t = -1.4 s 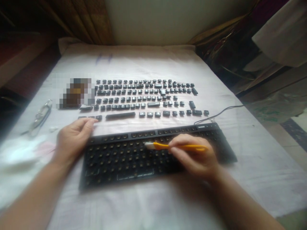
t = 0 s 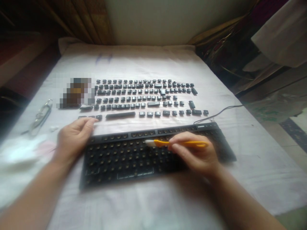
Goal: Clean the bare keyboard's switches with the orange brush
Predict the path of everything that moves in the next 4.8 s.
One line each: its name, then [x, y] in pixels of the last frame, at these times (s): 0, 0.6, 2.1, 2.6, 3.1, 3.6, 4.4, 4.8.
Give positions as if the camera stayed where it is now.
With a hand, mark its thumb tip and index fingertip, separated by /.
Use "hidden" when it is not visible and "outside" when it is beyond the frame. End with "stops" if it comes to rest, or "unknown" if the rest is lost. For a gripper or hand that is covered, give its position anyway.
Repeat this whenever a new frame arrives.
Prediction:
orange brush with white bristles: [176, 144] [171, 149] [173, 147] [176, 146] [172, 149] [174, 146] [172, 151] [170, 145]
right hand: [173, 145]/[170, 146] [169, 151]/[165, 154] [169, 148]/[166, 149] [170, 147]/[168, 147] [167, 150]/[166, 151] [170, 147]/[168, 147] [169, 151]/[168, 153] [171, 148]/[167, 147]

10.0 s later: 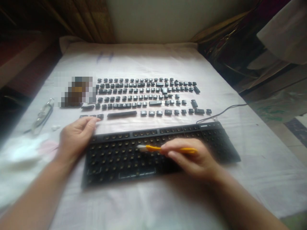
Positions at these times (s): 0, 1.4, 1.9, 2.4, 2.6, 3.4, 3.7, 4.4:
right hand: [169, 152]/[161, 154] [174, 149]/[167, 152] [170, 151]/[164, 153] [172, 150]/[166, 151] [171, 150]/[165, 152] [173, 148]/[167, 149] [170, 149]/[163, 150] [170, 150]/[162, 150]

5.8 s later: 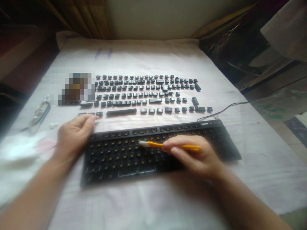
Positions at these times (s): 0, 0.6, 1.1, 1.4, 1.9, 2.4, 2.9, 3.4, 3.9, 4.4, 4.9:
orange brush with white bristles: [170, 146] [168, 148] [169, 147] [168, 147] [168, 149] [168, 149] [170, 148] [168, 150] [183, 131] [165, 128] [158, 132]
left hand: [94, 119]/[96, 119] [94, 118]/[96, 119] [95, 119]/[96, 119] [94, 119]/[96, 119] [94, 119]/[96, 119] [94, 119]/[96, 119] [94, 119]/[96, 119] [94, 119]/[96, 119] [95, 119]/[98, 118] [94, 113]/[100, 115] [95, 113]/[101, 114]
right hand: [171, 149]/[164, 150] [169, 150]/[162, 152] [169, 151]/[163, 151] [169, 150]/[162, 151] [168, 152]/[161, 154] [167, 152]/[160, 153] [169, 150]/[162, 152] [169, 152]/[163, 153] [177, 134]/[175, 132] [162, 121]/[160, 126] [154, 128]/[152, 134]

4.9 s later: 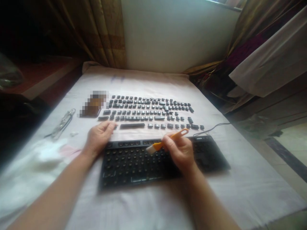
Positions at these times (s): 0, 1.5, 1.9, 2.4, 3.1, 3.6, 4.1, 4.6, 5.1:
orange brush with white bristles: [167, 141] [166, 146] [165, 147] [169, 145] [166, 145] [160, 149] [161, 149] [165, 147] [164, 148]
right hand: [164, 138]/[162, 143] [161, 146]/[157, 149] [161, 146]/[156, 151] [164, 143]/[160, 147] [162, 145]/[157, 148] [155, 150]/[151, 154] [156, 150]/[151, 153] [160, 148]/[155, 149] [159, 148]/[154, 151]

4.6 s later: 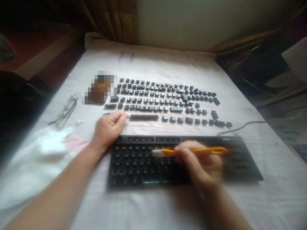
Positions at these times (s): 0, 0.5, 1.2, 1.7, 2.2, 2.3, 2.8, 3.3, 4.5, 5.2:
orange brush with white bristles: [189, 151] [188, 153] [193, 147] [178, 160] [175, 162] [182, 160] [175, 163] [173, 165] [167, 171] [167, 171]
right hand: [180, 151]/[175, 153] [180, 152]/[174, 155] [187, 147]/[180, 145] [170, 157]/[167, 162] [168, 158]/[164, 164] [171, 156]/[168, 162] [168, 159]/[164, 165] [166, 161]/[162, 167] [160, 167]/[156, 174] [160, 167]/[155, 174]

